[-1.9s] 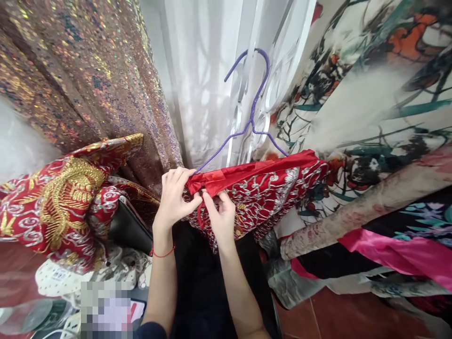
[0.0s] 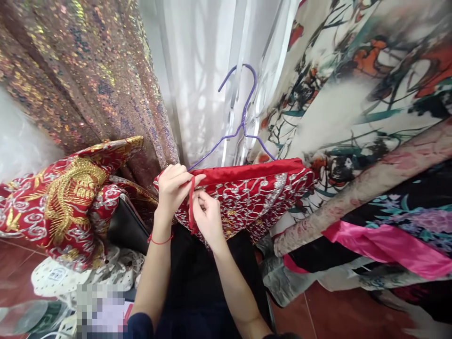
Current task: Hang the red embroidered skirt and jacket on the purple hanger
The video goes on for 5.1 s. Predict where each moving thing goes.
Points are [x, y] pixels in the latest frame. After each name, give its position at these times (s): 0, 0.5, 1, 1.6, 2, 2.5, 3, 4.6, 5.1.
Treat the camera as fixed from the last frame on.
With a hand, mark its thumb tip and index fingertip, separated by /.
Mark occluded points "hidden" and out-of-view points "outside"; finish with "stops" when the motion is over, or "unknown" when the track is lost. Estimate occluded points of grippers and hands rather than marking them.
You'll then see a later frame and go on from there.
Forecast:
red embroidered skirt: [240, 202] [235, 199] [226, 191] [221, 199] [214, 207] [222, 225] [237, 226] [186, 206] [70, 171]
left hand: [202, 178]/[189, 188] [185, 161]/[173, 185] [182, 165]/[167, 151] [169, 157]/[170, 156] [165, 181]/[168, 183] [200, 213]/[195, 202] [229, 221]/[222, 198] [107, 127]/[140, 102] outside
right hand: [191, 196]/[190, 207] [187, 208]/[190, 219] [217, 203]/[215, 209] [274, 194]/[279, 187] [264, 207]/[261, 203] [272, 212]/[270, 210] [270, 222]/[266, 219] unknown

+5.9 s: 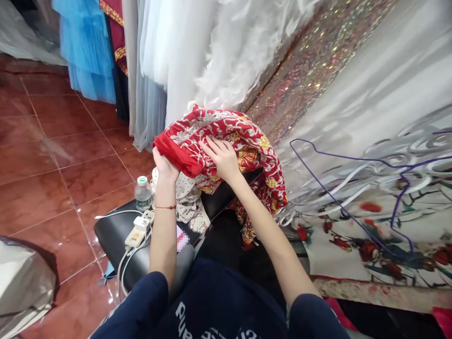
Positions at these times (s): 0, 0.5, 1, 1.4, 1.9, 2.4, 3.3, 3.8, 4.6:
red embroidered skirt: [230, 146] [228, 134] [305, 121] [310, 191] [309, 202] [304, 206] [290, 200] [326, 225] [348, 225]
left hand: [157, 140]/[175, 135] [154, 133]/[170, 126] [312, 129]/[301, 117] [298, 165]/[299, 163] [314, 157]/[305, 160] [300, 150]/[294, 155] [308, 151]/[295, 153] [343, 175]/[329, 177] [323, 186]/[311, 185]
right hand: [213, 156]/[199, 142] [217, 157]/[200, 135] [284, 148]/[280, 129] [337, 185]/[334, 190] [319, 225]/[317, 213] [331, 239]/[329, 227] [290, 243]/[286, 243] [371, 263]/[364, 268] outside/[447, 232]

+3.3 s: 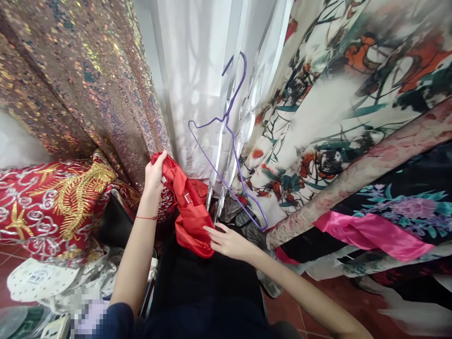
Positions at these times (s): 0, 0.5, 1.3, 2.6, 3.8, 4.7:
red embroidered skirt: [187, 207] [220, 215] [224, 211] [222, 214] [202, 194] [205, 198]
left hand: [168, 152]/[164, 158] [212, 154]/[211, 158] [195, 180]/[190, 183] [189, 202]/[182, 185] [135, 129]/[139, 135] [150, 147]/[149, 150]
right hand: [214, 244]/[214, 245] [260, 230]/[260, 238] [285, 173]/[279, 172] [248, 169]/[247, 170] [252, 163]/[253, 170] [250, 171]/[253, 177]

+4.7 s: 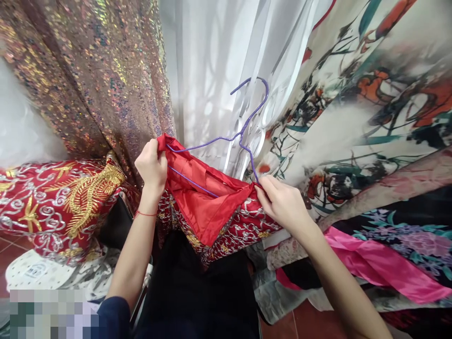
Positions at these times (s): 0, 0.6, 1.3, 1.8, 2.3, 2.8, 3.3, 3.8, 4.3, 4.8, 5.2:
red embroidered skirt: [208, 209] [210, 205] [215, 202] [220, 210] [218, 201] [211, 208] [211, 203] [216, 206] [228, 199] stops
left hand: [160, 153]/[159, 156] [160, 150]/[162, 154] [162, 135]/[160, 151] [178, 142]/[170, 157] [163, 132]/[170, 144] [175, 144]/[167, 160] [179, 150]/[179, 158] [196, 164]/[185, 158] [194, 167]/[187, 164] stops
right hand: [257, 186]/[258, 192] [258, 188]/[263, 195] [295, 170]/[288, 172] [289, 194]/[291, 193] [300, 176]/[294, 178] [233, 195]/[224, 197] [203, 156]/[201, 158] [195, 152]/[197, 153] [186, 204]/[186, 204] [180, 205]/[180, 206] [179, 206]/[181, 208]

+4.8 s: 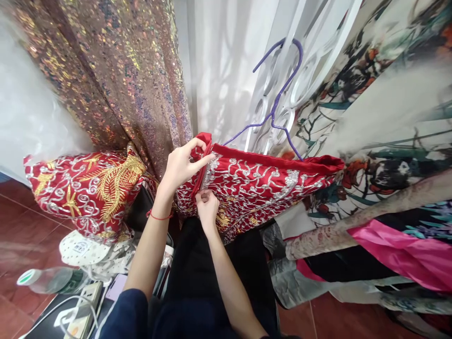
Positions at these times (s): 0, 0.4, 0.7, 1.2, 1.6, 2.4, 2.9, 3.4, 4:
red embroidered skirt: [251, 190] [251, 189] [253, 190] [253, 189] [252, 190] [254, 193] [240, 194] [253, 184] [241, 193]
left hand: [212, 157]/[204, 154] [212, 155]/[204, 154] [206, 158]/[203, 150] [196, 204]/[195, 201] [200, 201]/[203, 200] [199, 188]/[186, 179] [202, 134]/[197, 137] [200, 120]/[198, 131] [183, 164]/[178, 159]
right hand: [197, 194]/[198, 195] [197, 195]/[198, 197] [198, 195]/[198, 196] [196, 197]/[197, 199] [198, 186]/[198, 192] [210, 181]/[208, 182] [313, 190]/[317, 178] [367, 140]/[361, 146] [242, 187]/[243, 187]

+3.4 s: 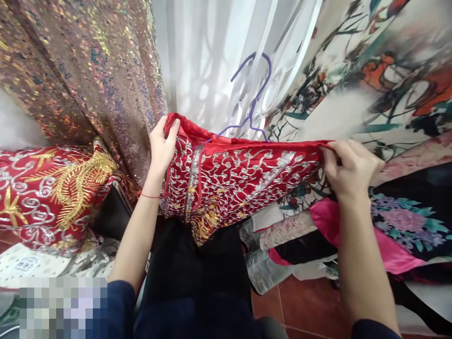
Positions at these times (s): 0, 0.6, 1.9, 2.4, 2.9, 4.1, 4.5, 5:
red embroidered skirt: [230, 184] [219, 193] [227, 189] stops
left hand: [178, 120]/[177, 130] [161, 164]/[155, 159] [179, 176]/[176, 175] [183, 177]/[183, 181] [177, 201]/[183, 204] [178, 183]/[179, 189] [168, 190]/[167, 192] [159, 205]/[161, 202]
right hand: [317, 147]/[313, 152] [220, 187]/[221, 187] [177, 169]/[174, 178] [175, 159]/[175, 169] [170, 171]/[166, 181] [178, 206]/[176, 211] [181, 214]/[176, 223] [157, 202]/[162, 184]

